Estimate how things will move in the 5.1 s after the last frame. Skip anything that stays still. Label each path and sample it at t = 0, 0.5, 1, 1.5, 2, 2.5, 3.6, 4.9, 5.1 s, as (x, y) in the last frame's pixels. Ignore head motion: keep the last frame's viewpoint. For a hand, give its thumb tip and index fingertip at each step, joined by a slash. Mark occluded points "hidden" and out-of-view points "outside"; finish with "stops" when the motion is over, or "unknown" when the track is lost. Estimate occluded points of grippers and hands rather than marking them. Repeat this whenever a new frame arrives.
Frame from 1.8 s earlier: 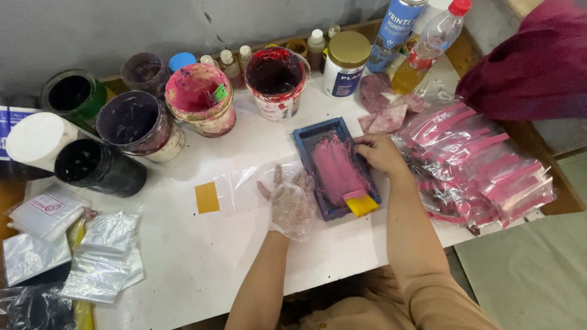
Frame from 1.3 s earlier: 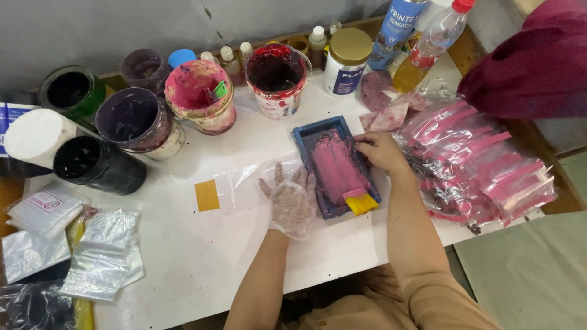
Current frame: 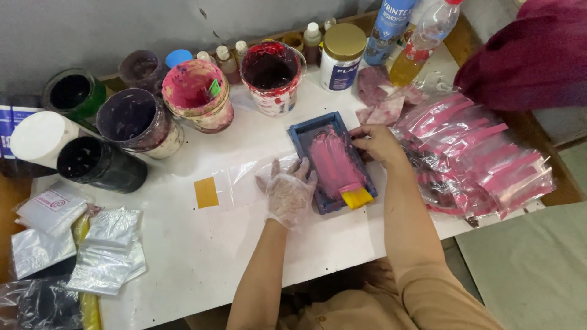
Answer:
blue screen printing frame: (332, 162) (334, 164) (338, 166) (346, 153) (340, 151) (325, 176) (316, 173) (314, 169) (333, 153)
green-handled ink spatula: (214, 89) (214, 89) (214, 89) (228, 86) (215, 81) (264, 58) (250, 58) (236, 49) (223, 61)
left hand: (314, 176)/(307, 161) (327, 193)/(313, 160) (325, 197)/(323, 164) (322, 200)/(324, 170) (313, 198)/(319, 167) (319, 202)/(316, 164) (319, 201)/(324, 169) (335, 215)/(318, 158) (312, 193)/(315, 166)
right hand: (353, 143)/(349, 133) (353, 144)/(350, 133) (356, 144)/(353, 131) (221, 100)/(237, 73) (213, 70)/(228, 76) (296, 39)/(291, 43) (282, 32)/(284, 37) (251, 14)/(254, 25) (220, 37)/(230, 40)

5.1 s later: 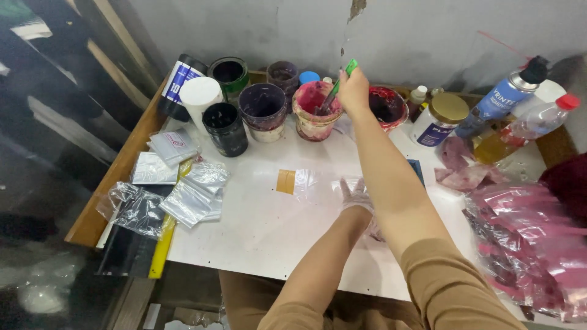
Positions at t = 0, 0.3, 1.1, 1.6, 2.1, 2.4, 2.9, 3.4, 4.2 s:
blue screen printing frame: (404, 191) (401, 191) (392, 204) (403, 208) stops
green-handled ink spatula: (336, 88) (347, 90) (378, 93) (456, 156) (452, 206) (440, 206) (445, 205) (438, 203) (434, 204)
left hand: (372, 217)/(381, 197) (370, 214)/(381, 194) (382, 232)/(385, 192) (379, 234)/(382, 192) (378, 242)/(380, 194) (379, 224)/(383, 194) (380, 222)/(382, 194) (379, 222)/(382, 195) (374, 223)/(381, 196)
right hand: (344, 70)/(348, 75) (369, 76)/(368, 79) (417, 96)/(413, 100) (503, 170)/(490, 174) (492, 220)/(491, 215) (470, 216)/(467, 211) (471, 214)/(469, 208) (466, 212)/(464, 207) (454, 211)/(458, 204)

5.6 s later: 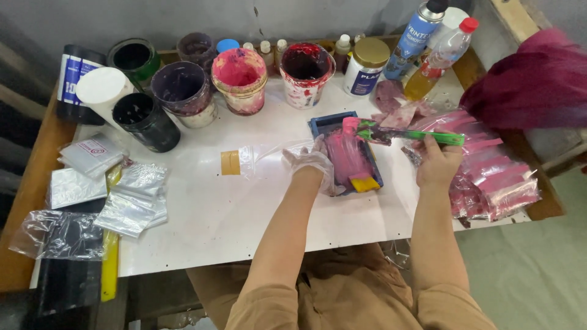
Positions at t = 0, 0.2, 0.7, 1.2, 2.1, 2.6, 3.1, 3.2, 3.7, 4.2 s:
blue screen printing frame: (347, 154) (347, 154) (345, 155) (330, 156) (347, 152) stops
yellow squeegee: (364, 184) (364, 184) (364, 184) (362, 180) (358, 173) (345, 130) (344, 133) (346, 129) (345, 136) (346, 140)
green-handled ink spatula: (404, 134) (398, 138) (347, 79) (263, 67) stops
left hand: (327, 169)/(328, 143) (328, 171)/(328, 143) (327, 177)/(328, 143) (330, 178)/(327, 142) (340, 195)/(327, 146) (347, 194)/(329, 145) (346, 173)/(333, 147) (344, 171)/(333, 146) (339, 172)/(332, 146) (350, 172)/(332, 147)
right hand: (425, 135)/(435, 133) (423, 142)/(430, 145) (379, 96)/(385, 94) (289, 85)/(297, 66) (365, 172)/(363, 167) (353, 131)/(352, 129) (352, 131)/(350, 131) (353, 130)/(351, 130) (353, 135)/(352, 135) (357, 137)/(351, 139)

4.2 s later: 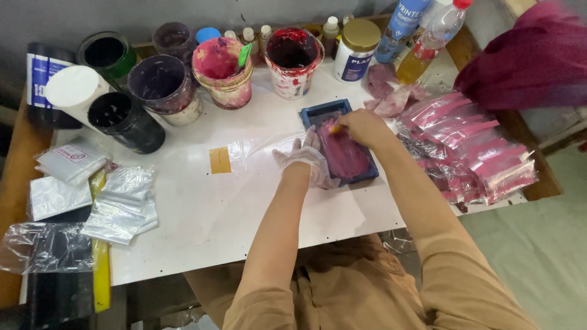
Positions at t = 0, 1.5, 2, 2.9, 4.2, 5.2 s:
yellow squeegee: (336, 129) (332, 127) (341, 153) (332, 142) (330, 130) (355, 175)
left hand: (340, 164)/(321, 138) (333, 186)/(319, 138) (338, 189)/(317, 139) (335, 166)/(320, 137) (330, 172)/(322, 137) (295, 146)/(284, 127)
right hand: (347, 125)/(341, 127) (341, 127)/(337, 131) (353, 152)/(348, 153) (344, 139)/(339, 145) (342, 129)/(337, 133) (365, 117)/(363, 114)

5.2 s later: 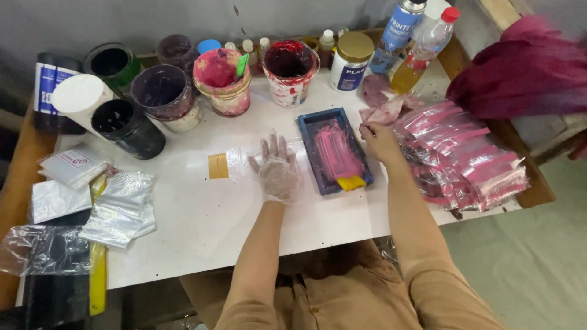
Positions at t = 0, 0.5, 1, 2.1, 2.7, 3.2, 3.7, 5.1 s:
blue screen printing frame: (335, 151) (335, 151) (334, 152) (336, 151) (337, 151) (368, 141) (363, 136) (307, 153)
left hand: (293, 155)/(283, 137) (303, 152)/(295, 140) (302, 153)/(294, 140) (302, 153)/(294, 141) (302, 154)/(294, 141) (299, 152)/(292, 139) (290, 151)/(281, 139) (289, 151)/(281, 153)
right hand: (362, 128)/(359, 126) (362, 136)/(361, 131) (356, 148)/(359, 141) (354, 150)/(354, 142) (355, 149)/(355, 142) (386, 143)/(386, 136) (383, 141)/(381, 133) (353, 133)/(355, 130)

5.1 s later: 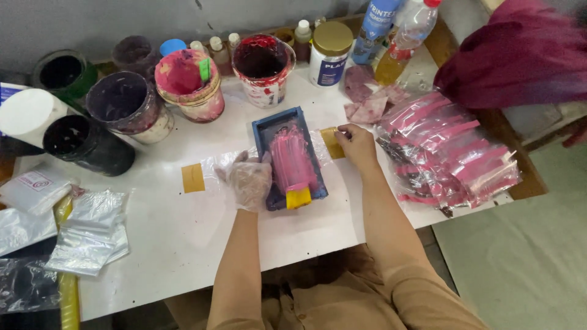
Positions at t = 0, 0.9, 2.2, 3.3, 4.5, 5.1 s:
yellow squeegee: (298, 197) (298, 197) (298, 197) (298, 197) (298, 197) (246, 211)
left hand: (271, 156)/(262, 158) (254, 158)/(248, 162) (251, 159)/(250, 159) (262, 152)/(263, 159) (264, 162)/(256, 143) (265, 158)/(257, 138)
right hand: (337, 132)/(338, 129) (332, 135)/(332, 131) (319, 175)/(330, 178) (309, 176)/(320, 178) (311, 185)/(316, 177) (302, 194)/(303, 188)

